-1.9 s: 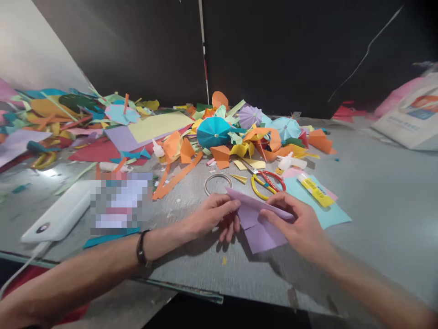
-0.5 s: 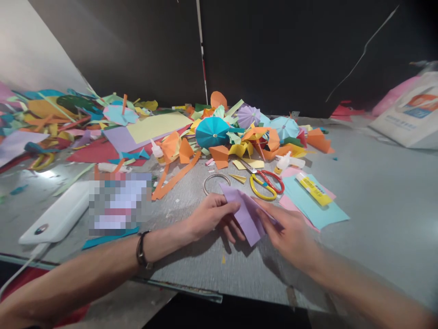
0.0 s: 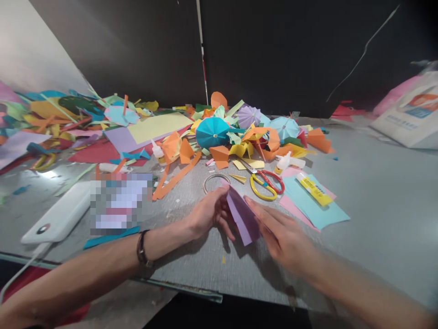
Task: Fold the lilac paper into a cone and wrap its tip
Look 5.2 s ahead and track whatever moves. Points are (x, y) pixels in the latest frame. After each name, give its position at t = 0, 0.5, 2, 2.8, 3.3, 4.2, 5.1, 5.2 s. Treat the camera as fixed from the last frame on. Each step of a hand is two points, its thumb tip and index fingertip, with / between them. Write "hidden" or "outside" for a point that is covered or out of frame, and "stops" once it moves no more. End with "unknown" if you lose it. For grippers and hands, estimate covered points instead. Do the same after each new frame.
lilac paper sheet: (244, 217) (247, 219) (256, 219) (252, 217) (246, 204) (263, 244) (252, 233) (252, 235)
left hand: (229, 185)/(239, 210) (232, 188)/(236, 206) (247, 213)/(244, 220) (244, 203)/(239, 211) (245, 201)/(247, 212) (253, 223)/(249, 244) (241, 200)/(244, 218) (241, 200)/(242, 220)
right hand: (261, 221)/(246, 198) (266, 220)/(244, 197) (261, 207)/(256, 209) (258, 205)/(255, 215) (255, 228)/(246, 208) (257, 217)/(258, 218) (270, 234)/(247, 208) (271, 232)/(246, 207)

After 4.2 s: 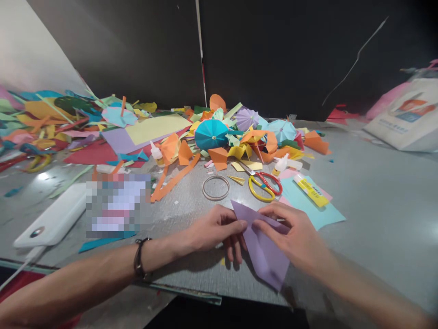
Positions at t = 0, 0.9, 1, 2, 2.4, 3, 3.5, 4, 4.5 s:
lilac paper sheet: (261, 245) (251, 234) (251, 236) (266, 240) (259, 237) (242, 212) (235, 204) (265, 256) (261, 260)
left hand: (252, 224)/(248, 245) (240, 201)/(243, 219) (240, 201)/(241, 221) (237, 202)/(243, 217) (247, 213)/(246, 232) (240, 205)/(245, 227) (246, 207)/(246, 225) (253, 219)/(250, 238) (254, 221)/(246, 237)
right hand: (256, 218)/(257, 219) (269, 235)/(246, 209) (270, 233)/(245, 208) (264, 219)/(256, 220) (265, 221)/(255, 211) (269, 238)/(246, 217) (262, 241)/(241, 218) (255, 221)/(252, 232) (245, 239)/(261, 237)

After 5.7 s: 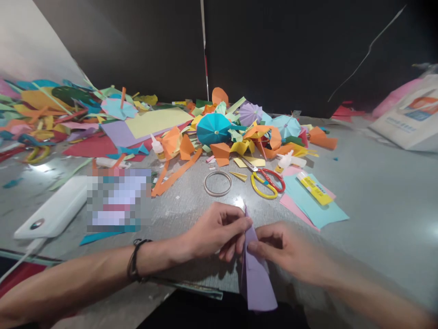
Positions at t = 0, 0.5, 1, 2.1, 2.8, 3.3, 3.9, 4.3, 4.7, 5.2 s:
lilac paper sheet: (255, 266) (256, 261) (262, 251) (262, 249) (257, 256) (262, 264) (257, 259) (258, 253) (258, 252) (248, 268)
left hand: (259, 218)/(242, 240) (258, 217)/(243, 240) (253, 208)/(247, 230) (248, 205)/(244, 226) (248, 205)/(241, 220) (242, 204)/(244, 210) (244, 202)/(242, 210) (245, 203)/(237, 205) (247, 204)/(241, 206) (253, 214)/(246, 213)
right hand: (242, 246)/(252, 264) (241, 244)/(259, 262) (249, 227)/(248, 247) (246, 224)/(243, 241) (245, 229)/(237, 240) (248, 235)/(244, 250) (245, 231)/(242, 244) (247, 226)/(244, 241) (247, 227)/(242, 242) (245, 234)/(236, 250)

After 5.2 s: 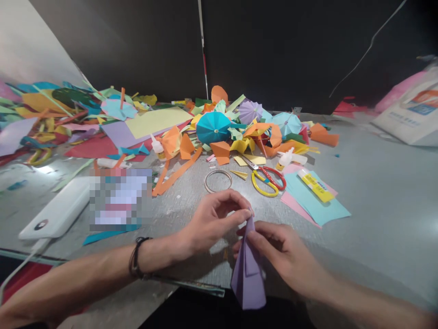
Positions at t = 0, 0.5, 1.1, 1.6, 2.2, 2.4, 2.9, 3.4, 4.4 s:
lilac paper sheet: (249, 266) (272, 277) (279, 268) (276, 271) (278, 273) (277, 277) (279, 283) (275, 279) (274, 276)
left hand: (253, 212)/(247, 212) (252, 215)/(252, 216) (252, 223)/(251, 219) (254, 226)/(249, 224) (255, 220)/(257, 221) (255, 221)/(258, 221) (254, 221)/(257, 224) (251, 222)/(251, 226) (253, 209)/(239, 220)
right hand: (246, 232)/(237, 248) (252, 236)/(251, 260) (260, 226)/(251, 255) (258, 238)/(252, 260) (255, 237)/(259, 261) (257, 241)/(259, 260) (259, 246)/(250, 255) (255, 242)/(255, 275) (254, 231)/(243, 260)

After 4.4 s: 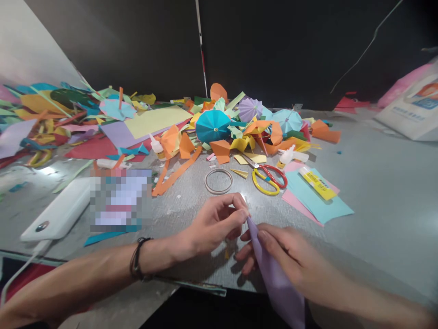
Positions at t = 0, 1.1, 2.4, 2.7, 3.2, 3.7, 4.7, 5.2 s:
lilac paper sheet: (276, 276) (279, 272) (278, 268) (280, 275) (278, 272) (278, 250) (277, 255) (277, 256)
left hand: (253, 209)/(240, 219) (253, 215)/(250, 220) (255, 218)/(260, 221) (256, 219)/(248, 231) (252, 216)/(248, 229) (256, 217)/(257, 221) (256, 219)/(250, 231) (251, 212)/(245, 237)
right hand: (254, 231)/(244, 259) (258, 230)/(246, 250) (255, 229)/(239, 250) (253, 232)/(238, 253) (252, 230)/(240, 251) (257, 226)/(247, 246) (255, 226)/(247, 251) (253, 228)/(243, 253)

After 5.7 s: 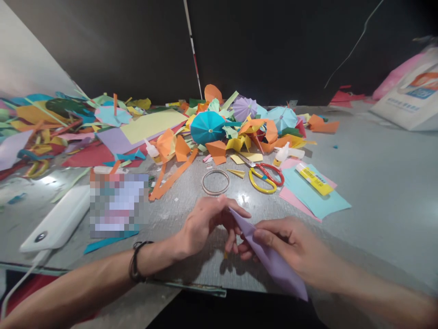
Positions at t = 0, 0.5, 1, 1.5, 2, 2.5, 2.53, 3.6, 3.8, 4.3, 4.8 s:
lilac paper sheet: (270, 256) (269, 254) (269, 256) (268, 256) (266, 250) (262, 249) (261, 247) (260, 250) (255, 246) (253, 245) (250, 238)
left hand: (226, 194)/(249, 218) (250, 213)/(240, 233) (254, 220)/(246, 234) (249, 215)/(240, 231) (248, 214)/(237, 226) (252, 219)/(238, 227) (251, 218)/(238, 226) (256, 231)/(242, 252) (250, 225)/(236, 244) (252, 232)/(244, 245) (251, 234)/(243, 245)
right hand: (248, 229)/(234, 250) (249, 226)/(237, 248) (248, 229)/(236, 250) (250, 230)/(235, 249) (251, 226)/(239, 245) (249, 227)/(246, 250) (248, 228)/(246, 250) (248, 230)/(253, 258) (248, 232)/(259, 255) (253, 230)/(269, 251) (249, 232)/(273, 255)

